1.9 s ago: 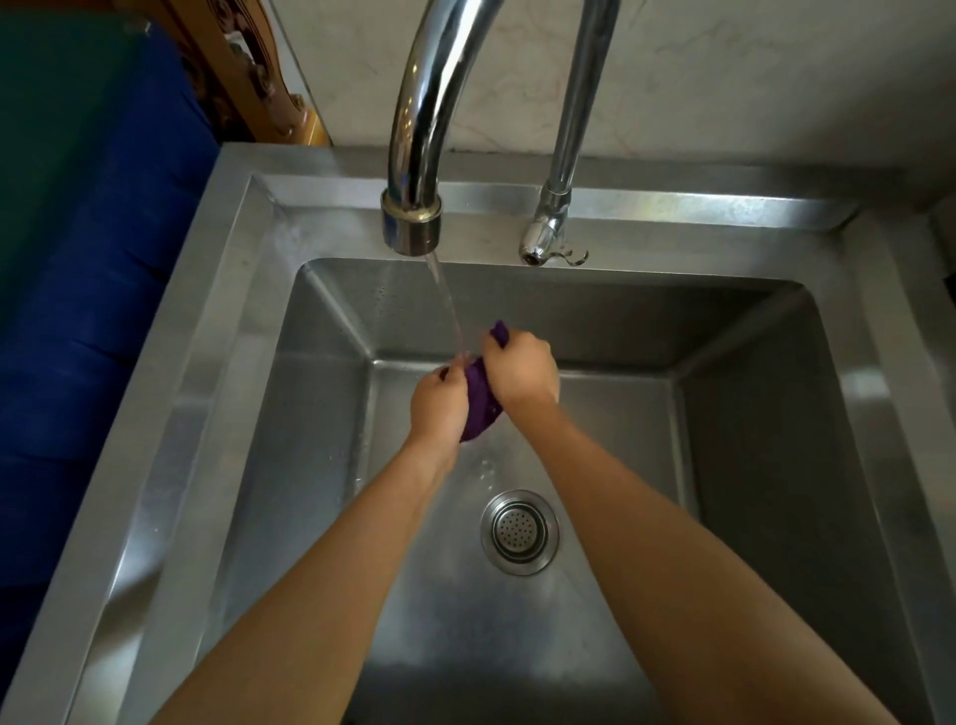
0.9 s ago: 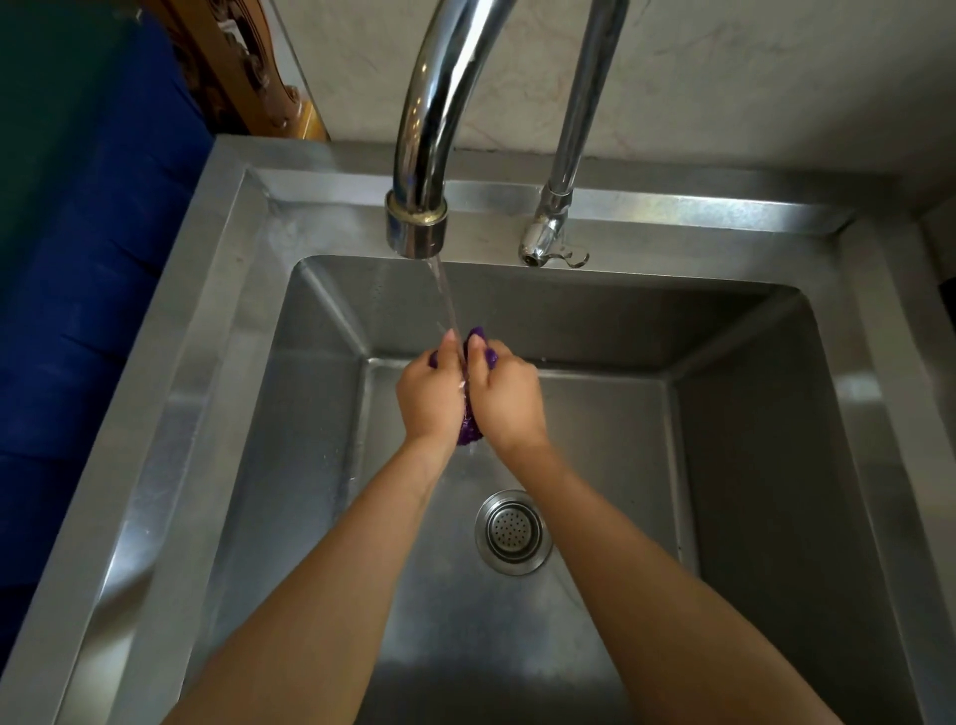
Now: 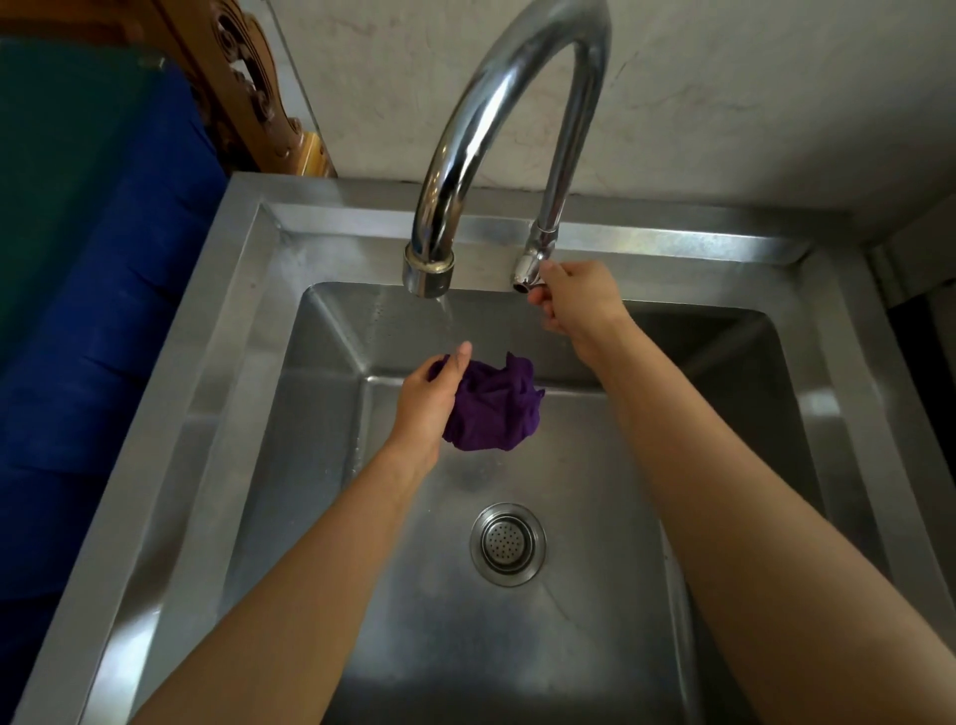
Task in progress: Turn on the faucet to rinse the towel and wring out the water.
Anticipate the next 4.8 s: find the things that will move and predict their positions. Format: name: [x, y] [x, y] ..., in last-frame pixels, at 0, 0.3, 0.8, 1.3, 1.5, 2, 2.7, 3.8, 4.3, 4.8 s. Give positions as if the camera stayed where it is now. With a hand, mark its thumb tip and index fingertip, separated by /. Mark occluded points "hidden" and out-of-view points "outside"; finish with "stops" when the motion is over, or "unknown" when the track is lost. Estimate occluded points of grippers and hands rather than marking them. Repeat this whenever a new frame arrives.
purple towel: [490, 404] [488, 399] [484, 393] [514, 413] [511, 431] [500, 450] [501, 440] [503, 425] [503, 443] [522, 436]
chrome faucet handle: [550, 278] [548, 281] [552, 290] [560, 296] stops
left hand: [471, 341]/[475, 369] [468, 335]/[475, 366] [472, 342]/[475, 357] [483, 372]/[501, 374] [481, 380]/[522, 403] [511, 451]/[526, 437] [472, 370]/[495, 428] [474, 392]/[483, 419] [487, 395]/[508, 444] [510, 363]/[499, 419]
right hand: [546, 265]/[527, 282] [550, 268]/[535, 288] [562, 270]/[530, 275] [530, 373]/[543, 376] [523, 384]/[534, 377] [537, 449]/[492, 385] [508, 385]/[510, 412] [506, 439]/[521, 370] [507, 381]/[517, 414] [527, 387]/[519, 429]

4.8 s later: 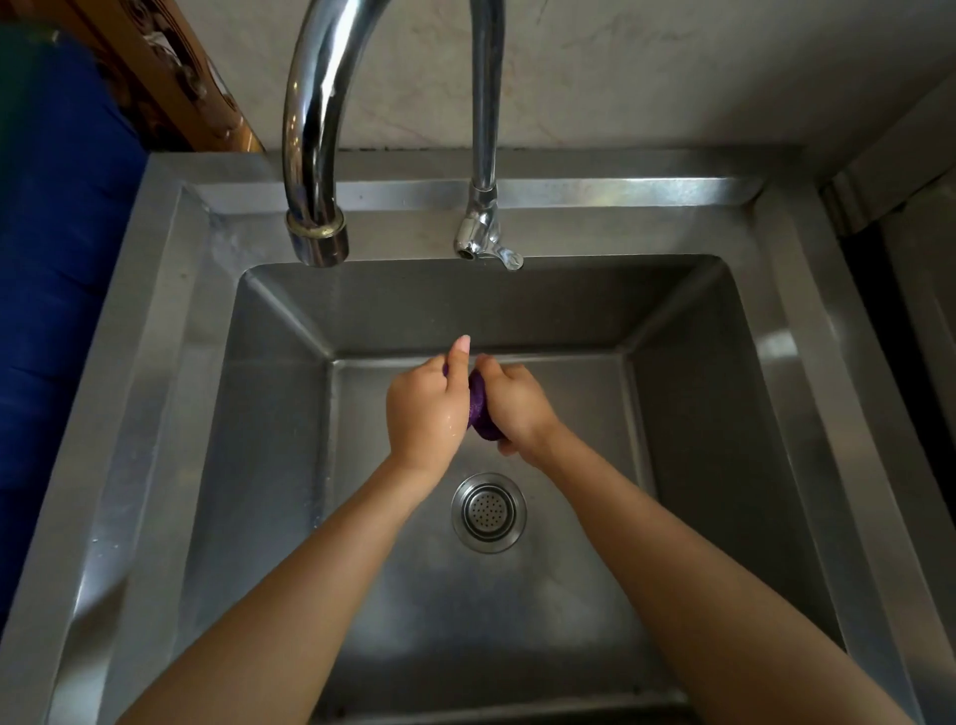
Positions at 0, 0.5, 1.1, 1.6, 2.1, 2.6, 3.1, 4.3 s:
purple towel: [480, 404] [480, 403] [466, 401] [464, 394] [478, 413] [471, 410] [465, 411] [513, 427]
left hand: [459, 330]/[455, 389] [468, 362]/[466, 393] [456, 326]/[444, 390] [455, 326]/[464, 373] [469, 324]/[456, 365] [470, 336]/[445, 375] [449, 352]/[450, 383] [529, 363]/[493, 387]
right hand: [482, 354]/[476, 398] [487, 345]/[479, 364] [458, 425]/[484, 415] [449, 387]/[467, 402] [494, 379]/[469, 428] [476, 390]/[468, 437] [480, 376]/[469, 426] [523, 379]/[493, 404]

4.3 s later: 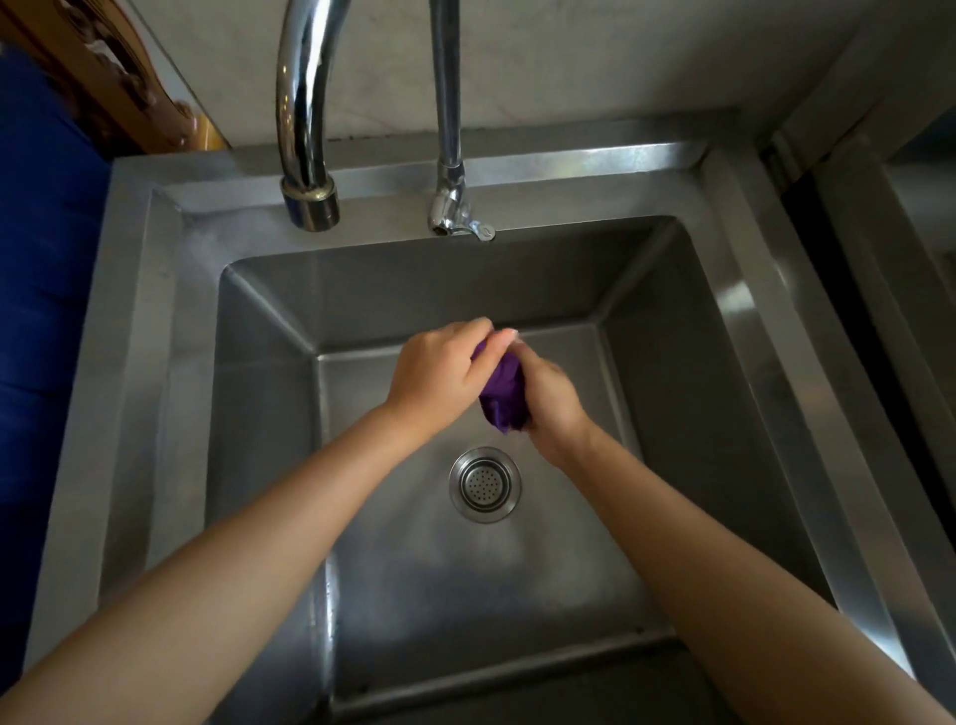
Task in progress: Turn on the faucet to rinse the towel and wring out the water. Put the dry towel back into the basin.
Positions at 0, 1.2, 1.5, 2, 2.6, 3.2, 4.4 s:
purple towel: [502, 387] [644, 357] [783, 393] hidden hidden hidden outside
left hand: [511, 322]/[479, 352] [596, 349]/[616, 316] [624, 371]/[650, 302] unknown
right hand: [506, 344]/[480, 369] [703, 310]/[697, 302] outside unknown

